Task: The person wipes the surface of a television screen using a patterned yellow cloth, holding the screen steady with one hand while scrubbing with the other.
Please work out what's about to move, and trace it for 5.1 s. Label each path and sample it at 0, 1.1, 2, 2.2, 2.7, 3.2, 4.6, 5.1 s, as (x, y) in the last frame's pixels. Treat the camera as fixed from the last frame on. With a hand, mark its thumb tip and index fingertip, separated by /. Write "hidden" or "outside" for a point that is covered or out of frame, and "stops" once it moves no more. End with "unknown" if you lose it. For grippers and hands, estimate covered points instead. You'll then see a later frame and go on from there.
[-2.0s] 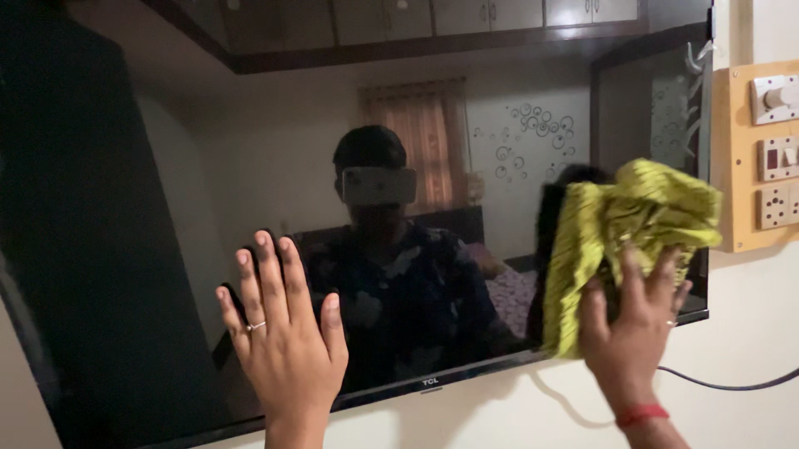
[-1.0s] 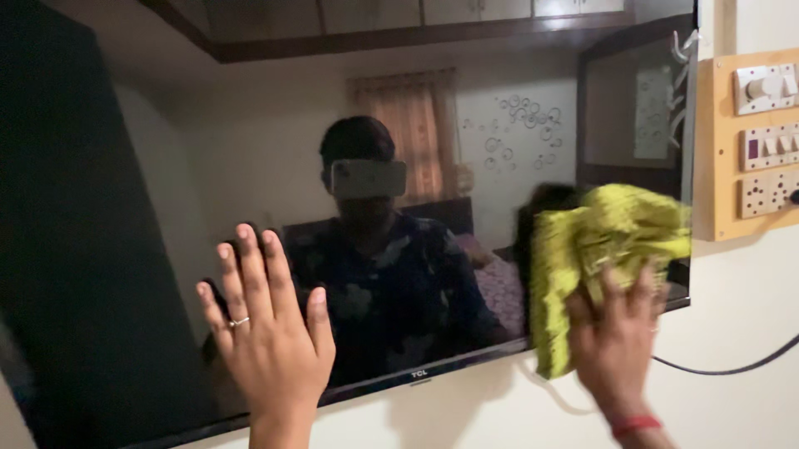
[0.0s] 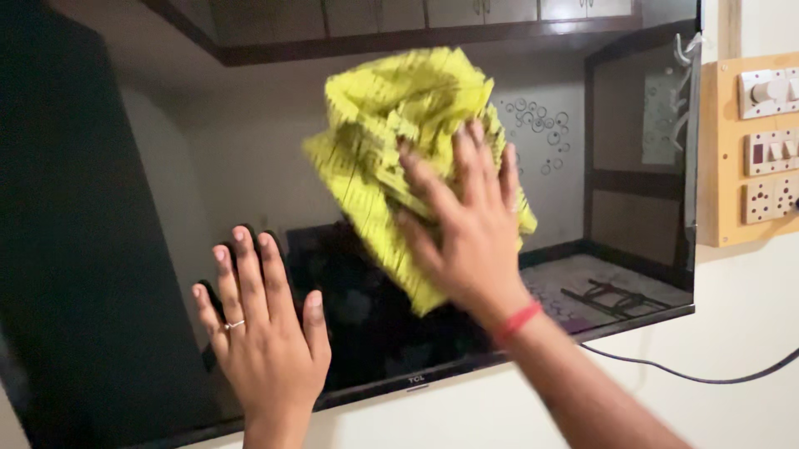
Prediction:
yellow patterned cloth: (418, 168) (191, 110) (609, 88) (620, 165) (403, 294) (553, 248) (627, 285) (455, 344)
left hand: (314, 291)/(261, 239) (318, 288)/(271, 246) (317, 290)/(265, 239) (317, 290)/(263, 239) (318, 293)/(261, 243) (319, 301)/(267, 248) (316, 303)/(263, 251) (306, 305)/(253, 254)
right hand: (402, 215)/(406, 150) (189, 162)/(166, 88) (591, 76)/(618, 18) (582, 200)/(619, 157) (369, 336)/(394, 283) (517, 277)/(549, 237) (589, 317)/(626, 280) (418, 381)/(442, 332)

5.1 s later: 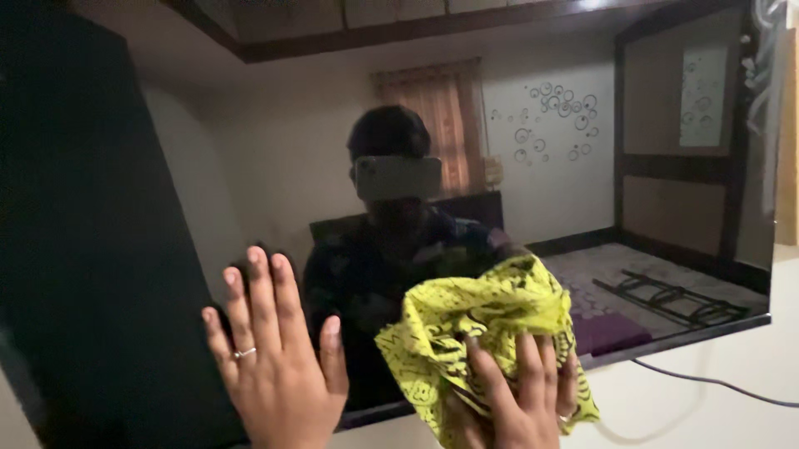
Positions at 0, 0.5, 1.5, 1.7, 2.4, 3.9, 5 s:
yellow patterned cloth: (487, 355) (466, 94) (417, 134) (431, 31) outside outside (81, 28)
left hand: (329, 314)/(274, 260) (327, 320)/(275, 263) (327, 167)/(262, 88) (337, 160)/(261, 80) (335, 155)/(258, 72) (337, 152)/(261, 67) (328, 174)/(266, 110)
right hand: (447, 394)/(473, 343) (427, 134)/(442, 64) (393, 175)/(390, 95) (416, 80)/outside outside outside outside

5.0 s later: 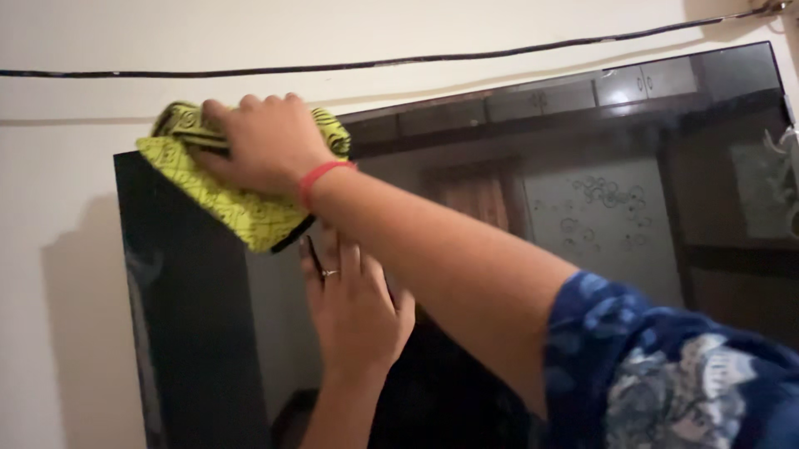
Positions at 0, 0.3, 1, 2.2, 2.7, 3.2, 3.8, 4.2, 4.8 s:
yellow patterned cloth: (243, 168) (335, 147) (633, 89) (747, 252) (757, 331) (719, 149) (760, 354) (723, 199) (547, 128)
left hand: (406, 269)/(365, 222) (412, 257)/(359, 210) (409, 258)/(355, 198) unknown
right hand: (199, 158)/(222, 118) (288, 135)/(307, 95) (612, 53)/(625, 46) (760, 277)/(787, 238) (773, 347)/(793, 310) (723, 163)/(747, 131) (756, 366)/(781, 335) (725, 215)/(746, 184) (556, 150)/(551, 98)

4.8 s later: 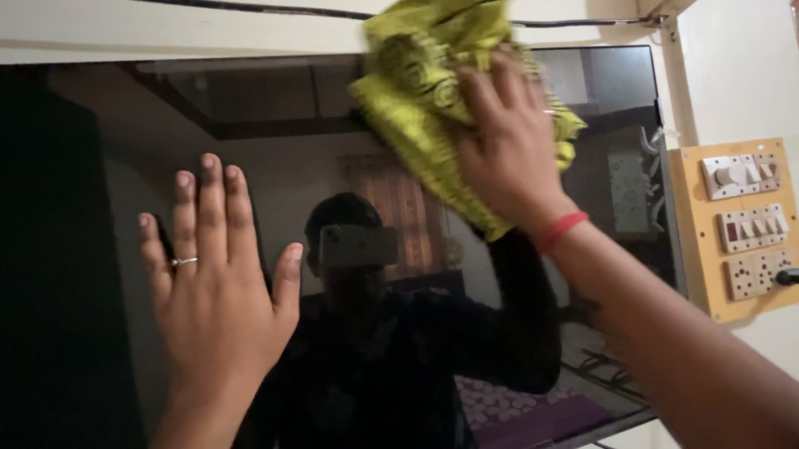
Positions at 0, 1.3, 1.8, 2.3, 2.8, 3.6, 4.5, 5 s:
yellow patterned cloth: (459, 106) (664, 230) (589, 224) (395, 168) (529, 331) (381, 151) (272, 320) (62, 365)
left hand: (294, 247)/(229, 178) (293, 246)/(227, 175) (296, 244)/(229, 177) (296, 249)/(231, 183) (295, 251)/(228, 185) (198, 308)/(121, 242) (379, 352)/(337, 265) (200, 338)/(98, 282)
right hand: (468, 129)/(463, 74) (652, 248)/(677, 241) (573, 240)/(593, 213) (395, 203)/(385, 155) (519, 364)/(514, 313) (370, 178)/(362, 117) (396, 301)/(396, 238) (411, 301)/(424, 239)

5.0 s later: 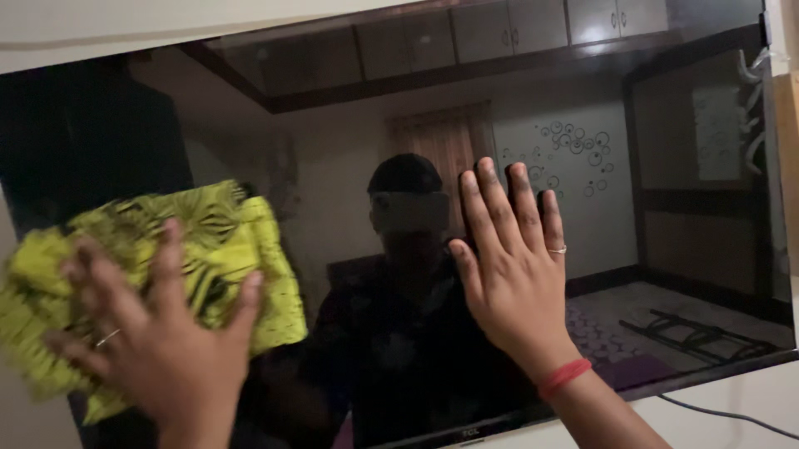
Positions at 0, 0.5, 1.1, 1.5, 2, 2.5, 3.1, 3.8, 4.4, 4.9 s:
yellow patterned cloth: (156, 289) (327, 346) (315, 126) (246, 87) (93, 214) (186, 397) (419, 390) (211, 440) (294, 391) (157, 420)
left hand: (263, 271)/(175, 221) (419, 356)/(365, 284) (416, 142)/(373, 63) (347, 88)/(288, 16) (179, 181)/(92, 144) (256, 373)/(170, 350) (506, 416)/(462, 347) (296, 430)/(222, 390) (376, 394)/(317, 335) (201, 401)/(99, 399)
right hand: (457, 239)/(471, 176) (454, 238)/(470, 174) (468, 239)/(480, 176) (476, 238)/(488, 174) (478, 239)/(490, 175) (475, 237)/(490, 173) (476, 238)/(488, 173) (475, 236)/(488, 171) (461, 229)/(477, 166) (463, 231)/(481, 167)

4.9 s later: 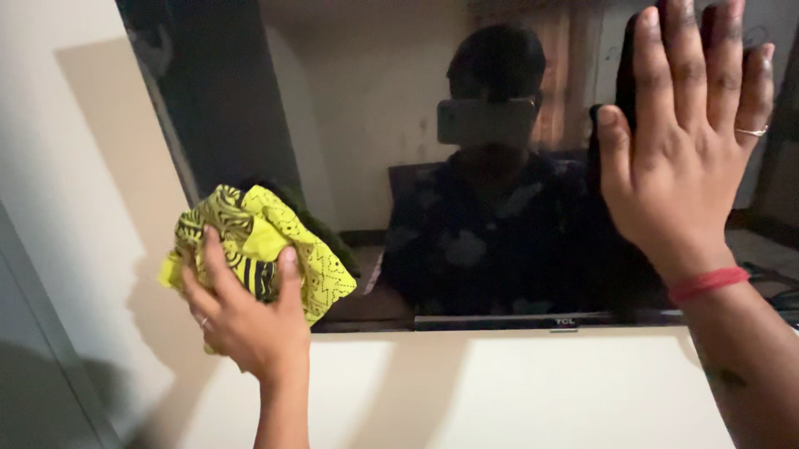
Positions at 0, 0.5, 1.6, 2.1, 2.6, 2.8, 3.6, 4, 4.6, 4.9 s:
yellow patterned cloth: (256, 262) (222, 178) (228, 202) outside (215, 126) (245, 214) (239, 256) (281, 297) (265, 212) (278, 273)
left hand: (291, 255)/(210, 235) (229, 166)/(153, 141) (233, 192)/(182, 179) outside (219, 106)/(162, 93) (247, 194)/(193, 181) (253, 259)/(188, 253) (287, 291)/(229, 281) (277, 211)/(205, 196) (287, 273)/(230, 261)
right hand: (604, 100)/(650, 13) (609, 100)/(651, 14) (619, 102)/(658, 16) (637, 110)/(678, 19) (642, 109)/(686, 19) (643, 108)/(686, 19) (627, 98)/(676, 3) (650, 114)/(698, 26) stops

